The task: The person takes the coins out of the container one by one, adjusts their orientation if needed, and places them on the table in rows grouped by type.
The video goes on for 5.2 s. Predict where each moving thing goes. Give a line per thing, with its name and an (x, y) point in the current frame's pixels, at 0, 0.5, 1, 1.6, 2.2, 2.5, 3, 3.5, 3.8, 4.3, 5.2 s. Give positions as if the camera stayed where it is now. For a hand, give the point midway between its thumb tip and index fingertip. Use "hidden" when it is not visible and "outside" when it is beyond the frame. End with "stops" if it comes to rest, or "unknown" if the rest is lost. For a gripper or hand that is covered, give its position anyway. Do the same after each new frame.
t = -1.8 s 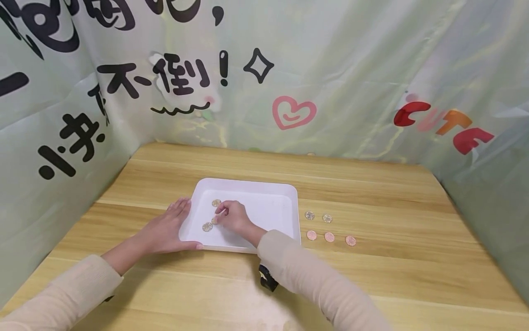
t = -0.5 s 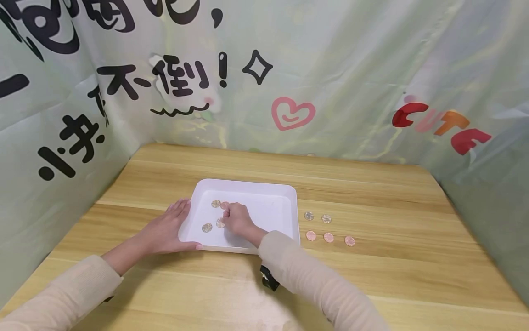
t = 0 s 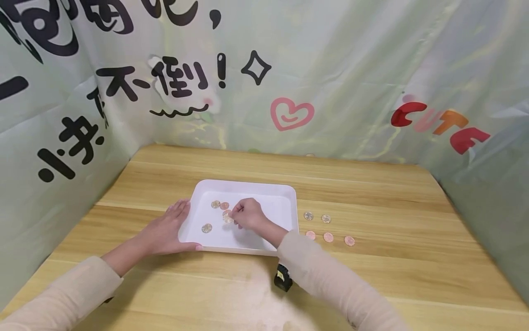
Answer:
silver coin: (227, 219) (250, 211) (274, 208) (301, 201) (333, 207) (341, 214) (344, 220) stops
right hand: (235, 217) (258, 211) (281, 208) (310, 203) (341, 210) (349, 218) (353, 223) (354, 223) (351, 214) (325, 201) (262, 197)

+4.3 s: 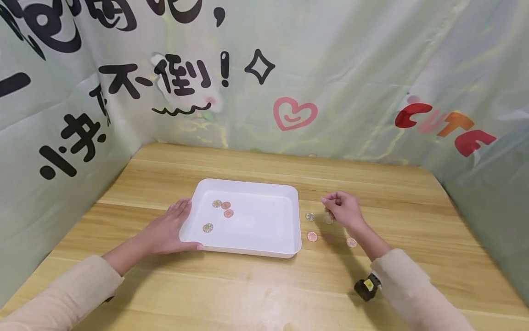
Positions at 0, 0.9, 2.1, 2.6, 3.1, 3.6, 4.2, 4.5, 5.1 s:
copper coin: (229, 213) (229, 213) (229, 213) (228, 215) (235, 210) (256, 208) (286, 215) (297, 217) (326, 222)
right hand: (328, 202) (264, 197) (232, 214) (234, 213) (242, 210) (263, 209) (294, 215) (306, 218) (335, 225)

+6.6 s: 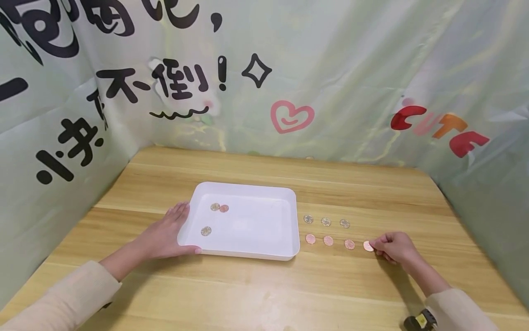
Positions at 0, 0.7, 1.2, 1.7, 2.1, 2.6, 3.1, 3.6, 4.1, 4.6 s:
right hand: (379, 249) (372, 238) (343, 223) (305, 219) (280, 216) (251, 214) (217, 219) (207, 231) (209, 231) (213, 231)

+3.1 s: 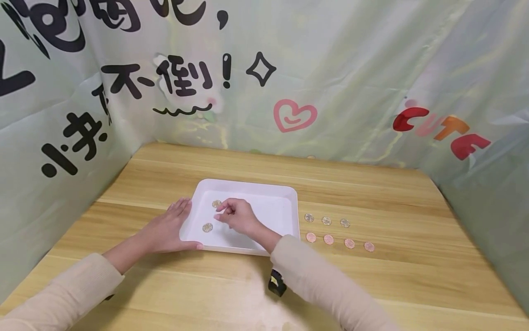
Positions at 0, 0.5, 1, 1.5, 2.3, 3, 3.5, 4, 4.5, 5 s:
silver coin: (207, 227) (207, 227) (208, 227) (210, 229) (228, 216) (259, 211) (283, 211) (310, 214) (339, 218) (364, 223)
right hand: (219, 216) (209, 227) (211, 228) (214, 228) (235, 216) (266, 213) (292, 212) (318, 216) (348, 220) (373, 227)

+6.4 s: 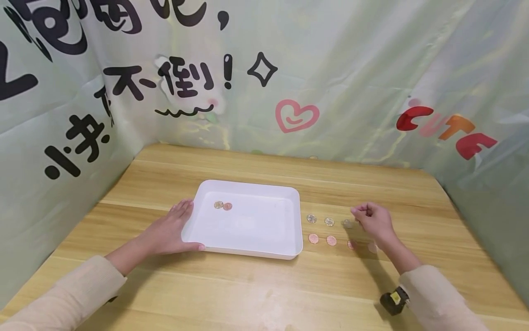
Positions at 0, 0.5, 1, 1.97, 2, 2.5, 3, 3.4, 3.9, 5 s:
copper coin: (227, 206) (227, 206) (227, 206) (227, 206) (227, 206) (227, 206) (227, 208) (226, 211) (231, 208) (267, 210)
right hand: (359, 213) (328, 206) (295, 202) (234, 202) (233, 202) (230, 204) (231, 208) (231, 209) (237, 208) (274, 210)

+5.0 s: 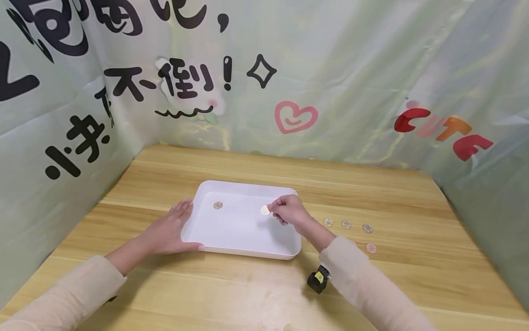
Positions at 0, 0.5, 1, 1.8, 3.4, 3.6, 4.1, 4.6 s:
copper coin: (266, 211) (286, 215) (307, 222) (352, 234) (394, 253) (393, 252) hidden hidden
right hand: (273, 210) (294, 216) (316, 225) (361, 239) (406, 253) (400, 248) (378, 239) (357, 234)

